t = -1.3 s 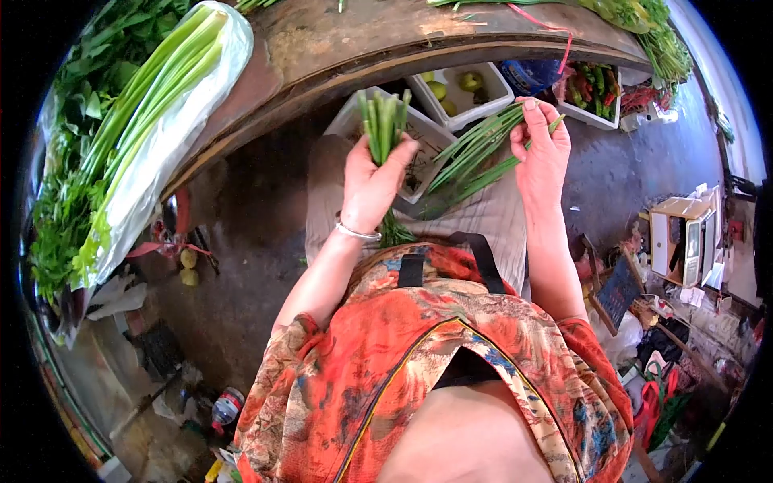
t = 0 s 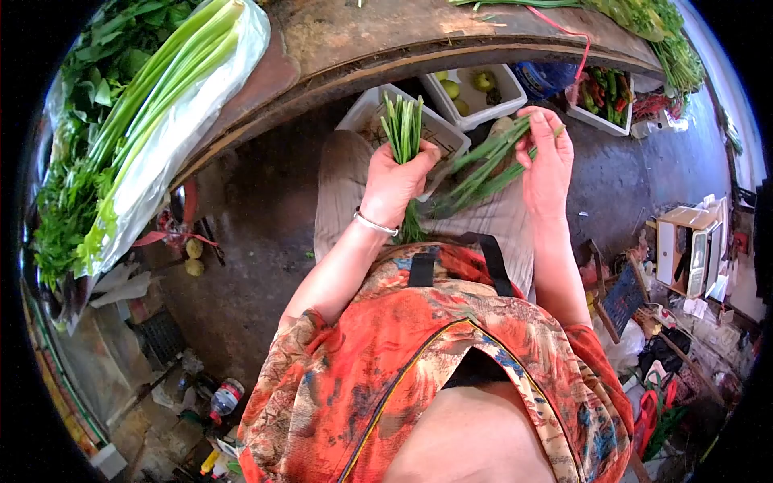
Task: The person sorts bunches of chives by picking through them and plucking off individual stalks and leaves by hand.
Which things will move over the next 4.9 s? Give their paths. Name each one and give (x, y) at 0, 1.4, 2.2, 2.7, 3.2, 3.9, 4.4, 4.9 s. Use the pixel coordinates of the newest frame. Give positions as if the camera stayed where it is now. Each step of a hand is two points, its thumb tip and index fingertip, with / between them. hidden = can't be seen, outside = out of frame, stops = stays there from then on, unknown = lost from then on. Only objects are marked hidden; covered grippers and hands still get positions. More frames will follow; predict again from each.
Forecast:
small bunch of chives: (405, 151) (396, 157) (413, 161) (392, 162) (436, 170) (432, 165) (436, 166) (405, 160)
loose bunch of chives: (493, 157) (539, 148) (499, 163) (528, 157) (488, 181) (490, 184) (493, 185) (516, 177)
left hand: (437, 153)/(431, 150) (418, 143)/(428, 141) (440, 157)/(447, 156) (415, 144)/(425, 145) (464, 181)/(469, 187) (444, 159)/(453, 155) (448, 161)/(460, 161) (426, 149)/(430, 153)
right hand: (538, 115)/(526, 115) (598, 108)/(584, 104) (511, 116)/(508, 116) (562, 108)/(554, 106) (458, 140)/(455, 132) (480, 133)/(473, 131) (470, 133)/(471, 129) (520, 116)/(517, 120)

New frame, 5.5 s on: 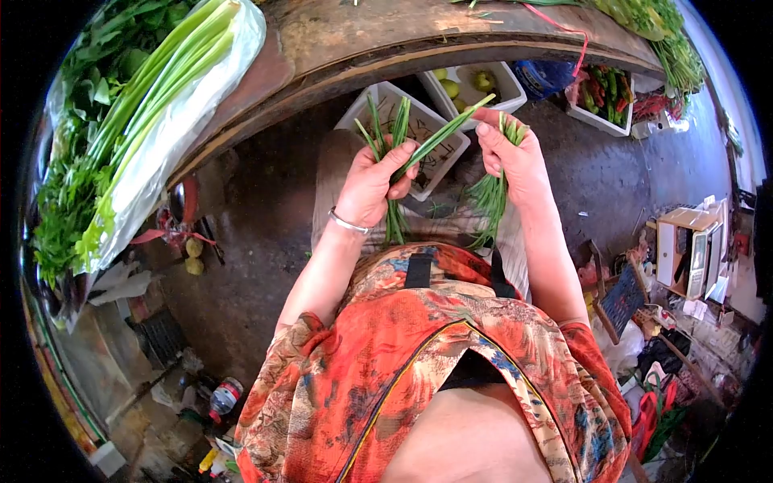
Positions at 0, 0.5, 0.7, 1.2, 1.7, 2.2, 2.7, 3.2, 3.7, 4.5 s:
small bunch of chives: (391, 157) (415, 159) (425, 163) (413, 159) (401, 161) (396, 153) (367, 140) (408, 152) (424, 162) (361, 141)
loose bunch of chives: (498, 179) (503, 166) (487, 180) (492, 181) (496, 186) (515, 165) (532, 154) (526, 152) (523, 153) (541, 150)
left hand: (408, 144)/(414, 150) (435, 155)/(446, 164) (446, 163)/(459, 174) (440, 158)/(447, 168) (426, 150)/(441, 160) (424, 153)/(433, 156) (395, 136)/(406, 136) (441, 167)/(437, 158) (445, 178)/(445, 171) (396, 140)/(391, 139)
right hand: (480, 128)/(473, 118) (508, 109)/(498, 114) (464, 135)/(457, 127) (483, 126)/(483, 126) (467, 146)/(469, 136) (549, 108)/(534, 109) (592, 116)/(578, 114) (581, 110)/(566, 110) (574, 111)/(561, 110) (612, 122)/(596, 115)

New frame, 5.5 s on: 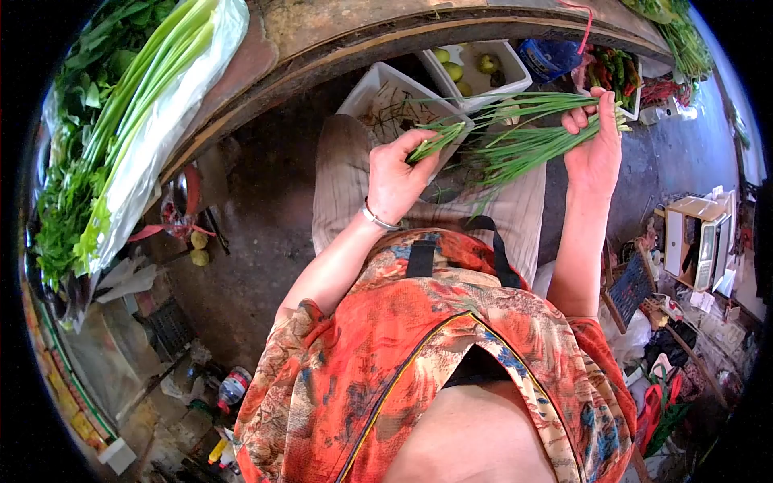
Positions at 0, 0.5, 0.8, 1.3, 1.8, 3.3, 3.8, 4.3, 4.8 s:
small bunch of chives: (425, 147) (389, 128) (379, 127) (385, 127) (451, 162) (385, 128) (373, 128) (384, 130) (395, 131)
loose bunch of chives: (543, 133) (543, 133) (566, 130) (576, 132) (572, 132) (570, 132) (570, 135) (570, 138) (566, 140)
left hand: (438, 149)/(435, 140) (422, 129)/(422, 129) (412, 127)/(411, 128) (405, 127)/(405, 129) (456, 168)/(464, 151) (411, 129)/(413, 127) (399, 127)/(401, 124) (409, 132)/(407, 131) (420, 136)/(426, 132)
right hand: (612, 98)/(596, 90) (610, 96)/(593, 89) (649, 113)/(637, 106) (669, 133)/(660, 127) (660, 129)/(651, 124) (658, 124)/(649, 121) unknown

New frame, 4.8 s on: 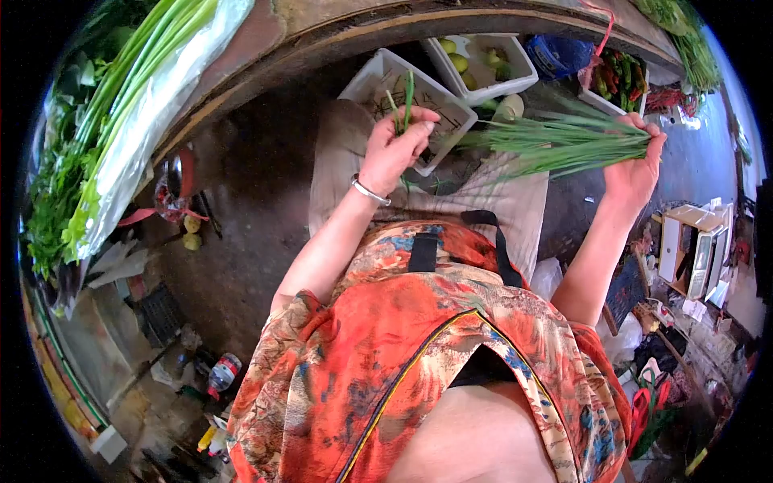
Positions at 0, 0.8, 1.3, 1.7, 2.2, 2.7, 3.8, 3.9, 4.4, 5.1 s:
small bunch of chives: (402, 118) (432, 128) (417, 116) (463, 146) hidden hidden hidden hidden hidden hidden
loose bunch of chives: (575, 140) (543, 142) (550, 139) (497, 163) (558, 143) (553, 140) outside stops
left hand: (428, 126)/(435, 121) (458, 139)/(469, 154) (438, 122)/(447, 131) (474, 153)/(469, 157) (444, 141)/(448, 138) (460, 151)/(462, 142) (382, 134)/(388, 133) stops
right hand: (665, 136)/(653, 132) (594, 94)/(580, 91) (619, 102)/(606, 97) (490, 121)/(484, 117) (647, 121)/(638, 112) (641, 119)/(632, 109) unknown

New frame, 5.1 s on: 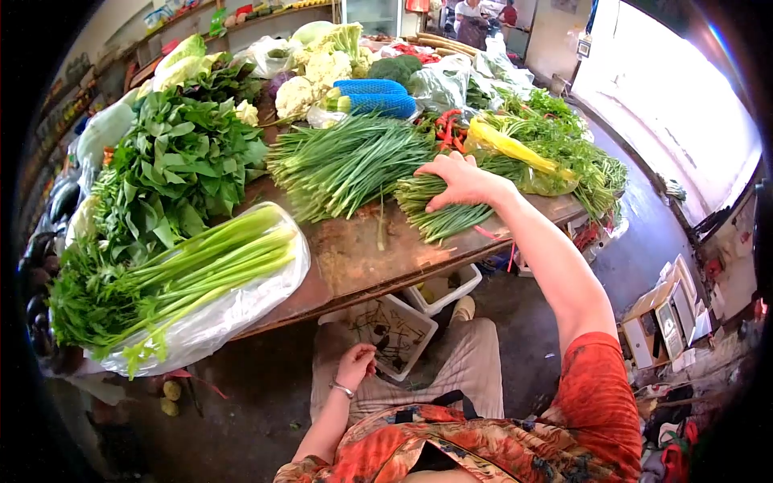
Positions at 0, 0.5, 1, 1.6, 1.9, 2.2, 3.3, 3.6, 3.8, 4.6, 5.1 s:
thick bunch of chives: (452, 193) (451, 193) (458, 207) (466, 212) (472, 209) (492, 185) (502, 222) (498, 211) (504, 208) (509, 214) (416, 208)
left hand: (371, 351)/(375, 350) (399, 367)/(401, 359) (390, 236)/(397, 231) (368, 210)/(373, 209) (372, 196)/(373, 194) (378, 200)/(379, 189) (490, 199)/(474, 180) (485, 202)/(476, 180) (491, 205)/(477, 170) (411, 215)/(403, 192) (369, 194)/(358, 154)
right hand: (433, 210)/(422, 173) (434, 208)/(421, 177) (442, 213)/(410, 184) (446, 218)/(415, 190) (451, 206)/(439, 170) (467, 182)/(469, 151) (473, 258)/(490, 160) (516, 208)/(509, 184) (510, 205)/(485, 220) (486, 179)/(482, 170) (384, 208)/(384, 178)

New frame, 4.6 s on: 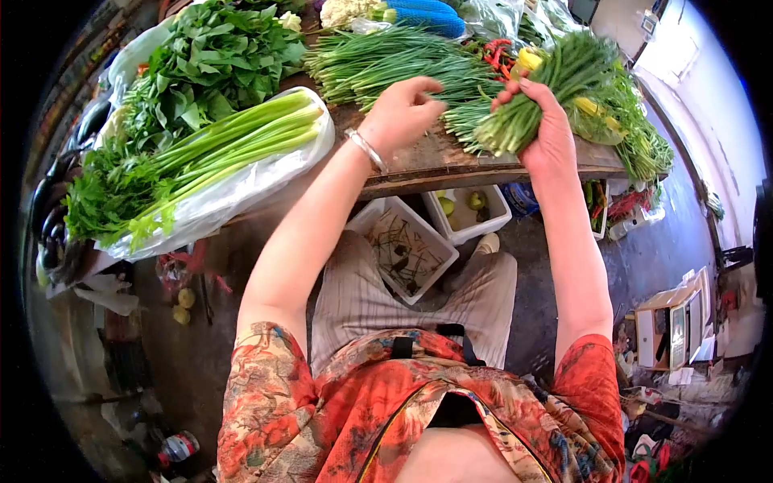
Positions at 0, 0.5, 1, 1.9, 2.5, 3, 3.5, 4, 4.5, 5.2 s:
thick bunch of chives: (541, 97) (451, 59) (404, 69) (439, 258) (432, 277) (427, 264) (421, 262) (392, 258) (413, 264) (401, 260)
single chive stalk: hidden hidden hidden hidden hidden hidden hidden (480, 224) (446, 265) (476, 229)
left hand: (443, 107)/(439, 89) (400, 73)/(394, 41) (446, 107)/(427, 79) (445, 314)/(450, 298) (448, 293)/(454, 245) (447, 277)/(452, 260) (438, 271)/(445, 259) (406, 251)/(409, 247) (425, 268)/(439, 258) (413, 254)/(419, 249)
right hand: (524, 82)/(521, 75) (414, 88)/(419, 66) (398, 124)/(397, 97) (481, 285)/(481, 267) (455, 287)/(453, 254) (456, 256)/(457, 246) (453, 244)/(452, 240) (506, 216)/(504, 213) (436, 243)/(433, 239) (492, 216)/(493, 211)

